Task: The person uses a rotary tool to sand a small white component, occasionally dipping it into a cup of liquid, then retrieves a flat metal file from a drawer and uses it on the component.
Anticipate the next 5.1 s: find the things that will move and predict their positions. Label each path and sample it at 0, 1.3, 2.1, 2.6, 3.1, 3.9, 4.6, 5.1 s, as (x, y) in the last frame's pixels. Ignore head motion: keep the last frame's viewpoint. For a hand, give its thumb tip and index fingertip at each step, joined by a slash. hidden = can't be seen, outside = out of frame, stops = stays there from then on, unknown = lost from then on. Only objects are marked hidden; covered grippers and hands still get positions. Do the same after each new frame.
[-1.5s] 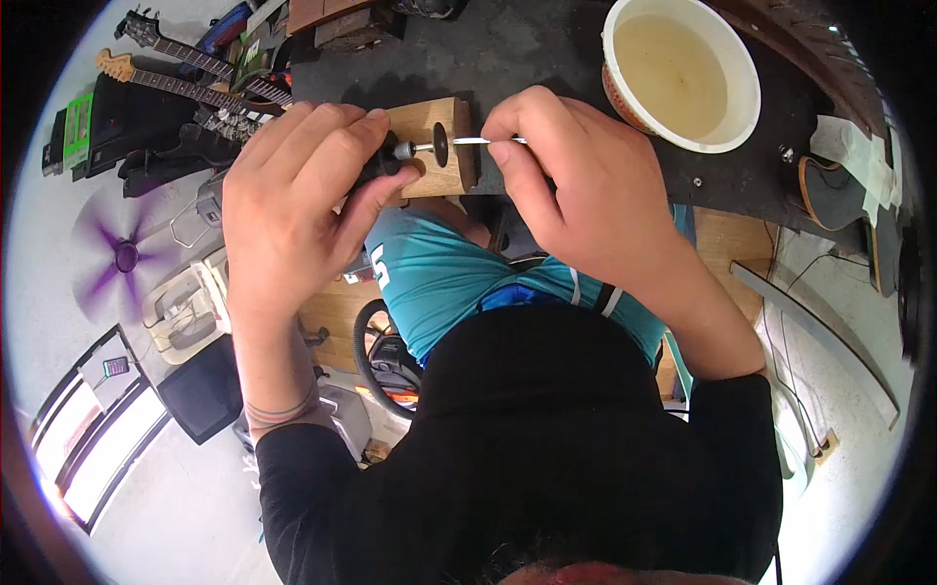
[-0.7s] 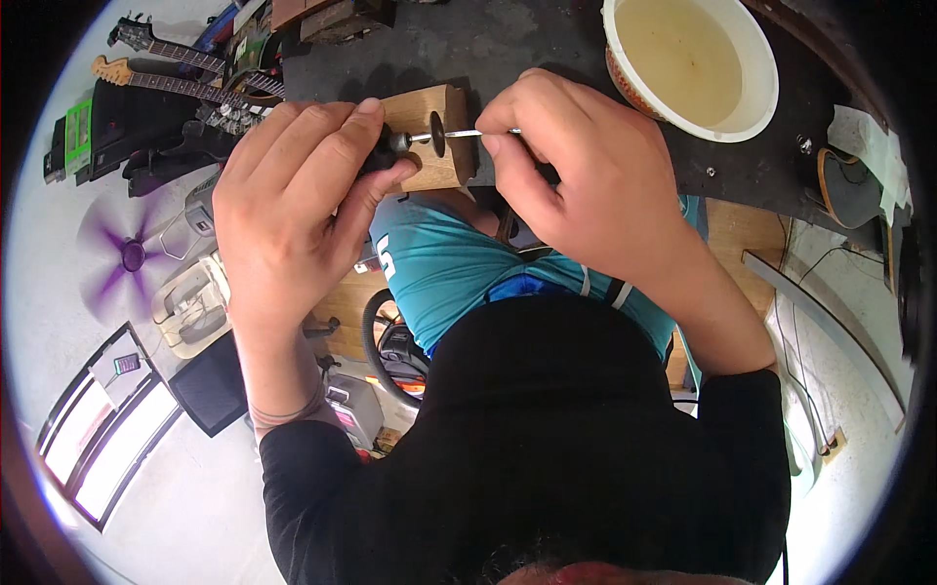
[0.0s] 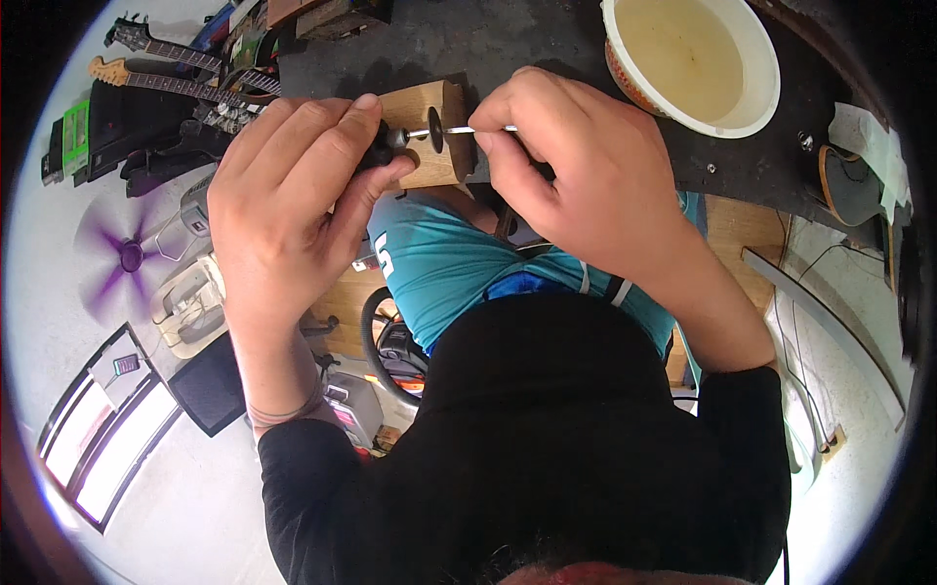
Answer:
black and gray rotary tool: (381, 145) (381, 145) (383, 145) (383, 144) (368, 140) (370, 133) (371, 132) (379, 166)
thin silvery fret wire: (479, 129) (482, 129) (485, 127) (490, 127) (492, 126) (492, 120) (494, 122) (554, 206)
left hand: (390, 169)/(373, 102) (389, 168)/(373, 103) (390, 164)/(376, 101) (394, 165)/(380, 99) (387, 163)/(367, 102) (398, 153)/(365, 112) (402, 154)/(370, 107) (396, 182)/(376, 136)
right hand: (495, 133)/(497, 129) (485, 141)/(500, 126) (487, 142)/(504, 124) (503, 129)/(504, 125) (500, 140)/(513, 124) (501, 136)/(514, 119) (501, 136)/(511, 120) (576, 211)/(579, 202)

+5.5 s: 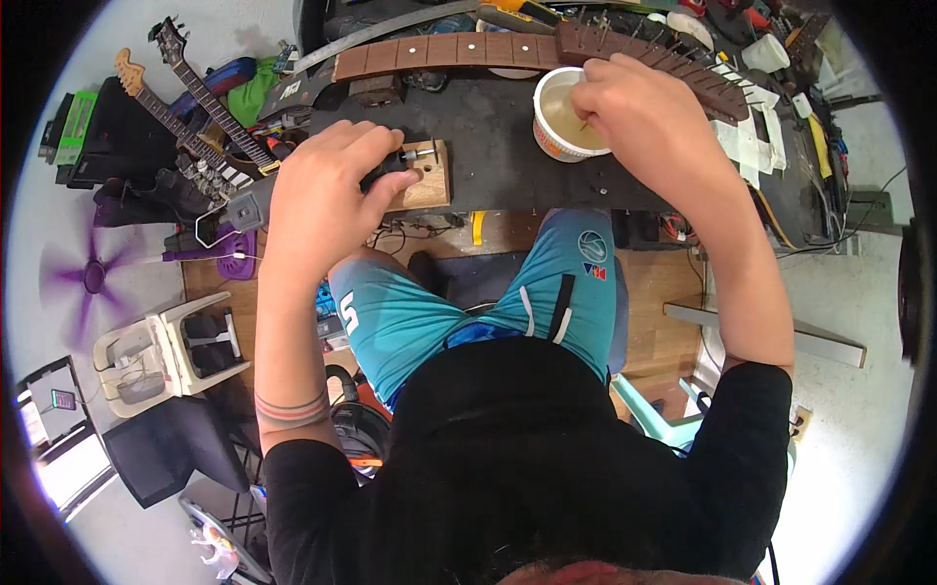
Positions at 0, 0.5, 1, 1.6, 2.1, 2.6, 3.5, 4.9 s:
black and gray rotary tool: (387, 164) (377, 164) (353, 156) (358, 148) (359, 158) (368, 166) (372, 168) hidden
thin silvery fret wire: (586, 121) (612, 164) (603, 184) (578, 166) (492, 172) (432, 159) stops
left hand: (407, 176)/(391, 139) (398, 174)/(383, 140) (376, 164)/(356, 134) (379, 156)/(360, 124) (379, 166)/(364, 131) (375, 184)/(368, 143) (375, 187)/(373, 140) unknown
right hand: (602, 113)/(598, 108) (619, 179)/(627, 179) (582, 191)/(588, 187) (589, 174)/(592, 168) (503, 179)/(513, 173) (439, 167)/(448, 158) (430, 170)/(443, 160) (426, 171)/(438, 161)

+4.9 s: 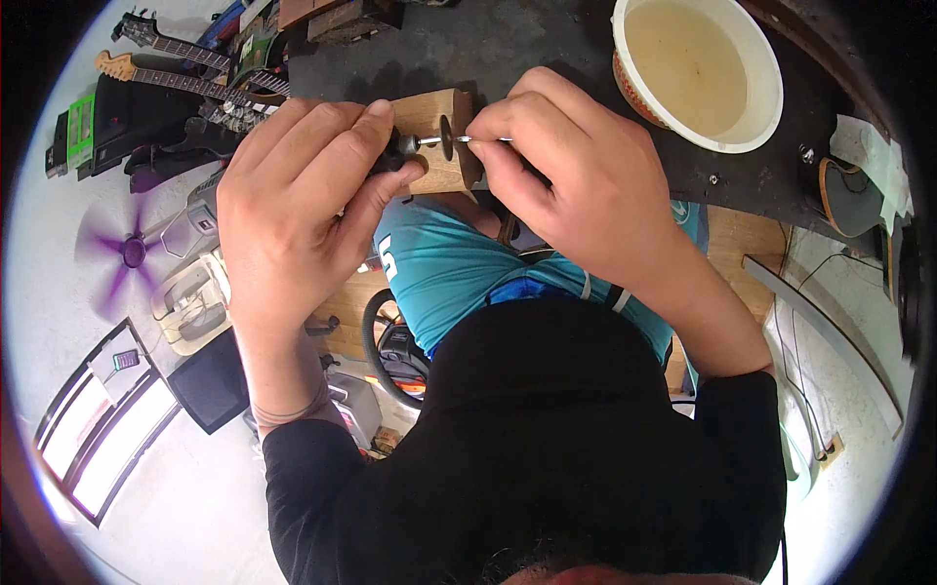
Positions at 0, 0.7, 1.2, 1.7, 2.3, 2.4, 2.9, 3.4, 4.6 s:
right hand: (478, 151)/(498, 138) (481, 151)/(501, 138) (483, 148)/(504, 136) (480, 147)/(501, 139) (485, 146)/(506, 137) (484, 146)/(504, 137) (483, 147)/(503, 138) (498, 144)/(512, 136) (494, 143)/(503, 132)

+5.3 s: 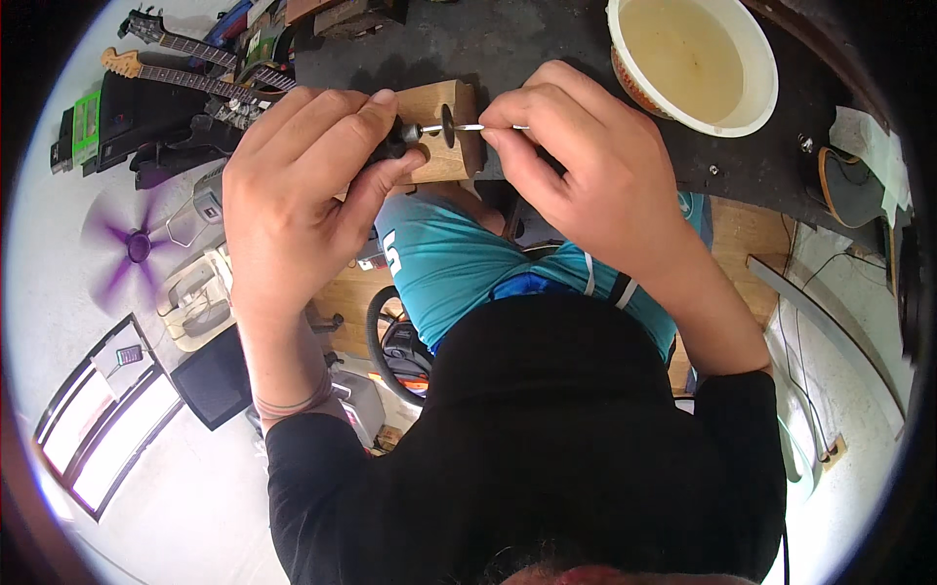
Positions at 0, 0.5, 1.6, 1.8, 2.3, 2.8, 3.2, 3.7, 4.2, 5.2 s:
black and gray rotary tool: (392, 140) (390, 142) (377, 143) (384, 129) (384, 122) (384, 124) (383, 123) (385, 126) (406, 130) (388, 128)
thin silvery fret wire: (490, 127) (485, 127) (615, 83) hidden hidden hidden hidden hidden hidden hidden
thin silvery fret wire: hidden hidden hidden hidden hidden hidden hidden (670, 45) (562, 168) (511, 115)
left hand: (403, 163)/(389, 101) (402, 162)/(387, 100) (413, 151)/(384, 101) (420, 142)/(392, 90) (420, 131)/(388, 93) (420, 131)/(390, 91) (419, 131)/(390, 92) (421, 135)/(391, 86) (429, 148)/(410, 91) (404, 149)/(386, 97)
right hand: (489, 141)/(503, 125) (484, 139)/(498, 127) (658, 113)/(664, 67) unknown

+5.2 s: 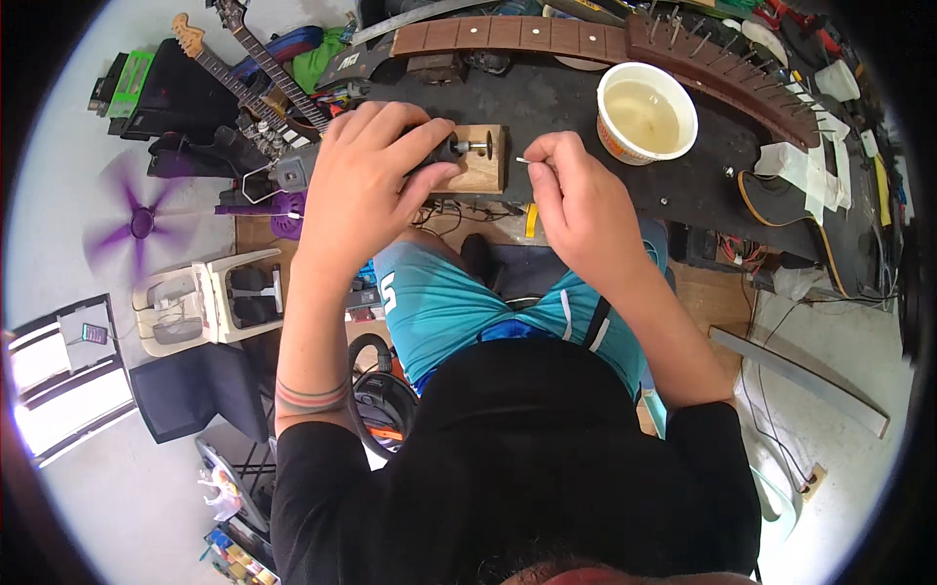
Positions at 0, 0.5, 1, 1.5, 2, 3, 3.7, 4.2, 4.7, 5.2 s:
thin silvery fret wire: (526, 159) (546, 181) (565, 202) (539, 165) (525, 153) (514, 160) stops
right hand: (534, 168)/(537, 155) (554, 188)/(553, 173) (578, 203)/(567, 194) (553, 177)/(550, 162) (531, 162)/(539, 147) (514, 162)/(521, 156) stops

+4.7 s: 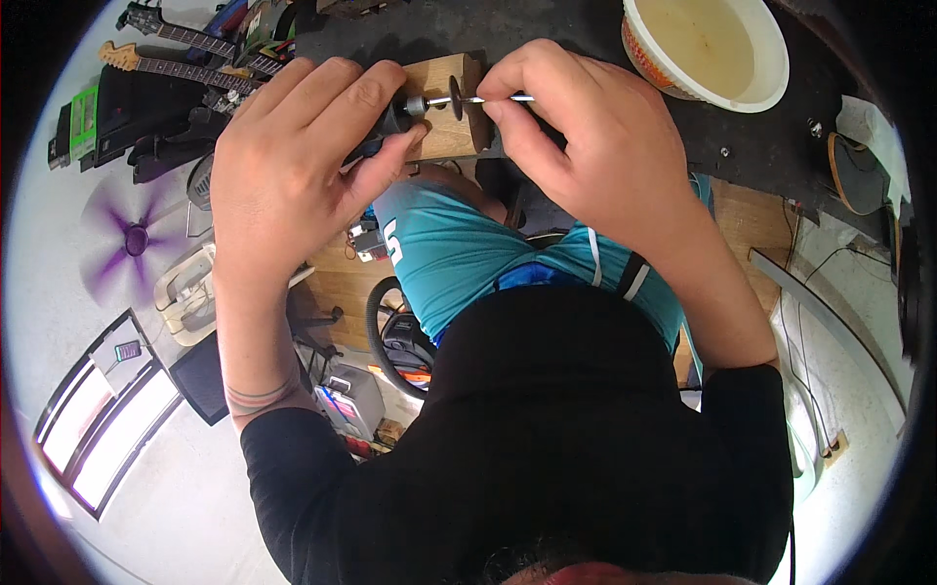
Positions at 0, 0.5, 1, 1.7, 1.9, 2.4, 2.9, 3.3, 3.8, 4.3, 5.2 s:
black and gray rotary tool: (389, 118) (391, 117) (391, 117) (391, 118) (391, 117) (390, 118) (369, 119) (368, 120) (370, 119) (368, 118) (384, 118)

